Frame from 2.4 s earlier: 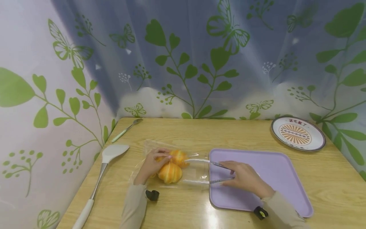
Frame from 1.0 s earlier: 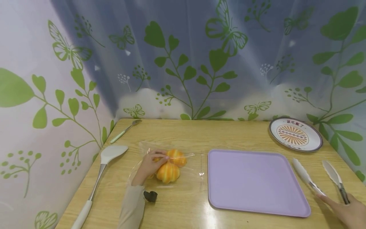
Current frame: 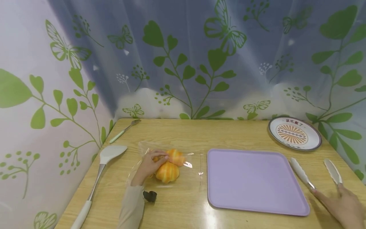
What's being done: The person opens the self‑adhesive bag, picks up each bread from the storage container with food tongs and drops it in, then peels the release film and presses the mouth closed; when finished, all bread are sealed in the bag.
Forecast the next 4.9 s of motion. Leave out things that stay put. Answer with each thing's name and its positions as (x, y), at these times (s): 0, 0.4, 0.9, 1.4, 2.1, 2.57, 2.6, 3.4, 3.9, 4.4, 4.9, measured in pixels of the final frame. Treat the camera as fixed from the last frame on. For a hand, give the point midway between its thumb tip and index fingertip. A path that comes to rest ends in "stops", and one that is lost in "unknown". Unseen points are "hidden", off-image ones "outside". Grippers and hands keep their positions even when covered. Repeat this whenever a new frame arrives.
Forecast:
clear self-adhesive bag of bread: (169, 166) (169, 166) (169, 166) (170, 165) (179, 150) (184, 144) (184, 144) (183, 140) (184, 151) (185, 147) (185, 150)
left hand: (170, 155) (173, 145) (181, 142) (181, 145) (166, 124) (162, 134) (163, 135) (158, 130) (160, 137) stops
right hand: (318, 182) (254, 170) (197, 180) (186, 181) (203, 139) (203, 128) (203, 129) (203, 131) (205, 135) (205, 130) (208, 129)

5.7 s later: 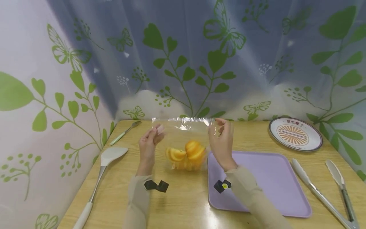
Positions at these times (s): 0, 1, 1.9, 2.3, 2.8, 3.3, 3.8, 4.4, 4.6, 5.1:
thin clear release film strip: hidden hidden hidden hidden hidden hidden hidden (168, 128) (171, 125) (196, 118)
left hand: (159, 128) (162, 125) (166, 127) (165, 127) (164, 128) (165, 129) (164, 127) (167, 133) (166, 132) (162, 129)
right hand: (208, 124) (160, 124) (167, 122) (171, 119) (164, 123) (167, 123) (166, 122) (170, 120) (178, 116) (207, 108)

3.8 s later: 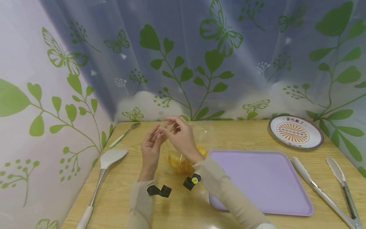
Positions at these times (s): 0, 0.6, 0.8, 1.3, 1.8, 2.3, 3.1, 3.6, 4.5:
thin clear release film strip: hidden (166, 129) (169, 126) (194, 119) (218, 116) (207, 138) (185, 182) (184, 188) (185, 189)
left hand: (162, 129) (166, 134) (165, 133) (161, 130) (158, 129) (153, 128) stops
right hand: (164, 123) (168, 121) (176, 117) (205, 108) (244, 106) (273, 105) (182, 169) (190, 175) (207, 135)

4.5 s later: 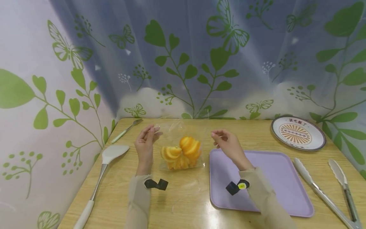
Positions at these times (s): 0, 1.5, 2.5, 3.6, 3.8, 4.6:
left hand: (156, 126) (153, 126) (156, 123) (164, 129) (163, 129) (161, 127)
right hand: (210, 134) (208, 126) (194, 121) (182, 135) (190, 136) (205, 130)

